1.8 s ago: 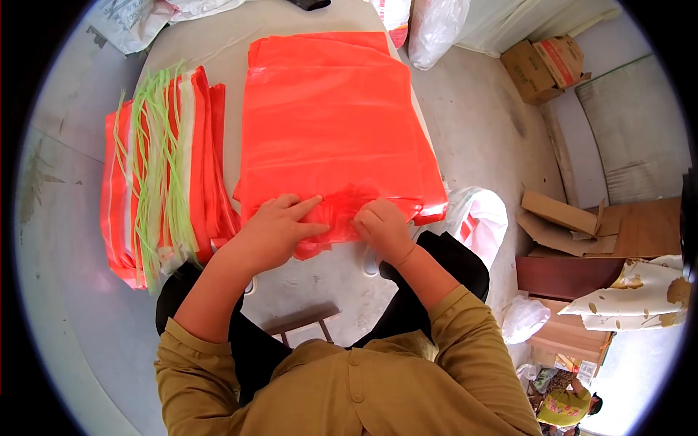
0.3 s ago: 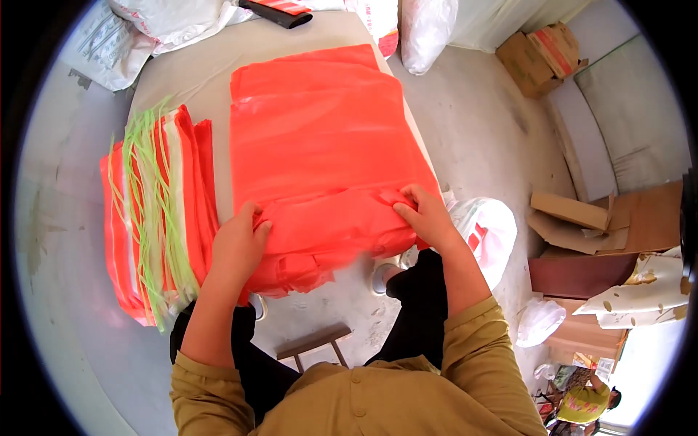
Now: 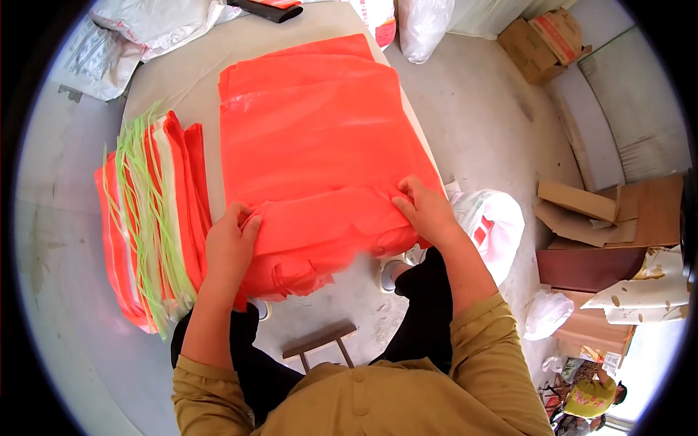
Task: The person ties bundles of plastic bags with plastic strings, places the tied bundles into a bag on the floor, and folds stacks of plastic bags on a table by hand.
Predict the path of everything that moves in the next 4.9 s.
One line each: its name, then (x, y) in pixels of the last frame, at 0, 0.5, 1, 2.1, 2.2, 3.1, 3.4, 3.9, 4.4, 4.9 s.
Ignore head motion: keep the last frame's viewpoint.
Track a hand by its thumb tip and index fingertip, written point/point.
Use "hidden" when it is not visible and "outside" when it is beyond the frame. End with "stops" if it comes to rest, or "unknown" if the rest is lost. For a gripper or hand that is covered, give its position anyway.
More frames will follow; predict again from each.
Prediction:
batch of red plastic bags: (318, 178) (320, 177) (314, 179) (321, 165) (322, 164) (325, 168) (325, 173) (322, 171) (319, 169) (314, 159)
left hand: (255, 218)/(246, 215) (245, 243)/(235, 220) (244, 260)/(255, 224) (240, 193)/(229, 170) (235, 192)/(229, 172) (240, 187)/(238, 167) (240, 190)/(237, 171) (239, 188)/(235, 171) (268, 215)/(262, 177) (231, 209)/(241, 185)
right hand: (398, 197)/(403, 186) (410, 216)/(404, 202) (424, 222)/(400, 200) (408, 148)/(410, 141) (408, 146)/(410, 139) (344, 155)/(351, 143) (346, 154)/(361, 160) (320, 198)/(319, 151) (349, 202)/(330, 170) (398, 169)/(384, 154)

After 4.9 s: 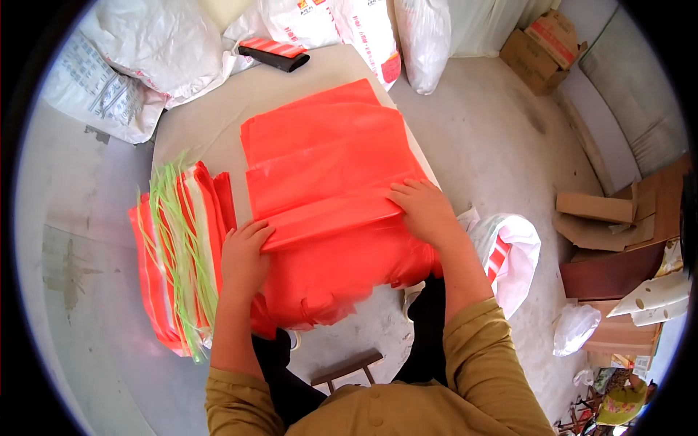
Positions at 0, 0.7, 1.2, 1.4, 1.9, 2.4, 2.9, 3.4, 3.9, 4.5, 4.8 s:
batch of red plastic bags: (330, 204) (339, 206) (338, 208) (339, 210) (342, 215) (337, 215) (324, 217) (319, 217) (333, 215) (350, 214) (356, 237)
yellow-green plastic string: hidden hidden hidden hidden hidden hidden hidden (179, 249) (328, 212) (347, 204) (351, 226)
left hand: (260, 249)/(268, 228) (262, 232)/(252, 214) (268, 236)/(246, 205) (266, 234)/(245, 205) (262, 227)/(254, 211) (307, 250)/(306, 216) (243, 229)/(235, 219) (202, 233)/(189, 223) (320, 242)/(326, 222) (321, 231)/(331, 209) (315, 250)/(325, 235)
right hand: (406, 207)/(393, 194) (421, 186)/(421, 166) (409, 194)/(409, 168) (409, 191)/(408, 170) (414, 192)/(416, 180) (345, 245)/(334, 206) (344, 232)/(341, 198) (334, 225)/(329, 194) (347, 226)/(326, 208) (367, 210)/(358, 202) (375, 224)/(370, 221)

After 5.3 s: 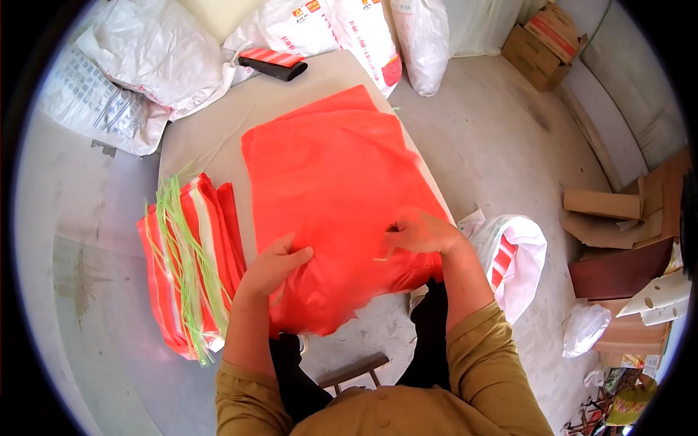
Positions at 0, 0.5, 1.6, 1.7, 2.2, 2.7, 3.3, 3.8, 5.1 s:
batch of red plastic bags: (341, 253) (335, 237) (322, 249) (324, 249) (314, 248) stops
yellow-green plastic string: (382, 257) (366, 230) (303, 229) (305, 229) (306, 230) (306, 243) (294, 242) (288, 242) (295, 228)
left hand: (312, 249)/(313, 243) (287, 226)/(294, 222) (295, 243)/(297, 232) (298, 244)/(297, 235) (299, 238)/(297, 241) (294, 241)/(295, 242) (282, 238)/(278, 237) (274, 241)/(271, 243) (295, 242)/(292, 241)
right hand: (381, 239)/(386, 241) (372, 219)/(365, 229) (304, 237)/(303, 241) (306, 237)/(305, 240) (312, 240)/(303, 232) (304, 248)/(311, 248) (300, 249)/(305, 251) (295, 243)/(305, 247) (301, 240)/(294, 236)

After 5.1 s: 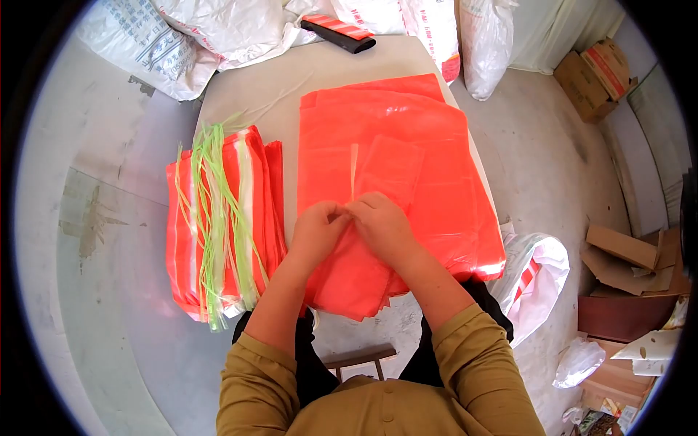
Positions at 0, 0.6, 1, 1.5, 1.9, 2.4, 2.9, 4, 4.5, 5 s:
batch of red plastic bags: (372, 227) (372, 227) (372, 227) (375, 228) (378, 227) (382, 231) (383, 242) (516, 306) (524, 295) (530, 289)
yellow-green plastic string: (351, 202) (350, 213) (347, 214) (365, 222) (363, 224) (383, 228) (387, 225) (515, 304) (521, 292) (525, 287)
left hand: (347, 216)/(343, 215) (343, 213)/(342, 212) (332, 206)/(329, 202) (353, 221)/(339, 199) (361, 212)/(359, 196) (320, 195)/(315, 187) (358, 216)/(359, 208) (345, 217)/(350, 211) (343, 216)/(350, 212) (350, 219)/(355, 214)
right hand: (356, 216)/(349, 210) (352, 219)/(347, 216) (361, 222)/(357, 220) (392, 219)/(405, 182) (378, 225)/(388, 191) (392, 228)/(399, 195) (383, 234)/(394, 208) (495, 316)/(499, 307) (499, 313)/(511, 305) (500, 308)/(520, 299)

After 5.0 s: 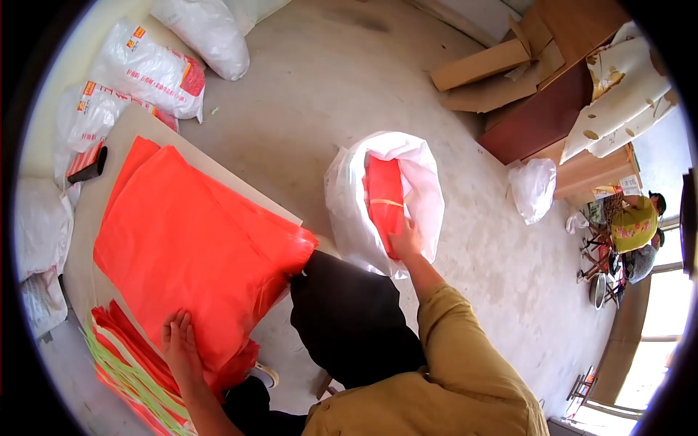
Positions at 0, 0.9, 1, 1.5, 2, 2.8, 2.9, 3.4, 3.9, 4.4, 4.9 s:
batch of red plastic bags: (386, 205) (371, 199) stops
left hand: (170, 321)/(172, 312) (172, 321)/(174, 312) (172, 320)/(175, 311) (173, 320)/(176, 310) (174, 321)/(176, 311) (156, 351)/(157, 337) (171, 360)/(164, 343) (185, 360)/(172, 342) (172, 361)/(163, 349) (168, 349)/(161, 334) (155, 353)/(150, 339)
right hand: (391, 234)/(401, 209) (388, 280)/(388, 274) (390, 273)/(390, 268) (387, 272)/(385, 270) (376, 251)/(378, 249) (222, 293)/(196, 276) (212, 284)/(191, 264) (199, 279)/(180, 260) (242, 332)/(219, 337) (202, 311)/(203, 306) (193, 306)/(199, 302)

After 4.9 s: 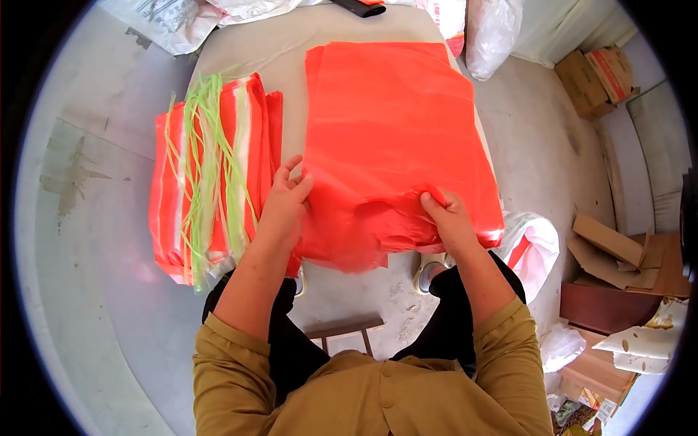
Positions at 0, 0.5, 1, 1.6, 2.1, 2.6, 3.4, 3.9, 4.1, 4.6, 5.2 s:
batch of red plastic bags: (390, 153) (390, 149) (393, 136) (397, 127) (394, 128) (391, 133) (390, 147) (392, 151) (393, 151) (391, 156) (389, 162)
left hand: (310, 174)/(302, 159) (328, 193)/(328, 161) (349, 166)/(358, 160) (346, 158)/(351, 148) (349, 172)/(355, 165) (346, 179)/(357, 167) (351, 194)/(359, 186) (344, 194)/(358, 181) (341, 185)/(356, 170) (340, 200)/(353, 188) (337, 209)/(350, 194)
right hand: (420, 191)/(412, 193) (423, 199)/(413, 197) (444, 198)/(434, 185) (467, 203)/(467, 189) (464, 201)/(463, 196) (459, 200)/(456, 191) (474, 217)/(468, 203) (491, 214)/(490, 196) (490, 206)/(488, 186) (484, 218)/(482, 199) (480, 235)/(474, 210)

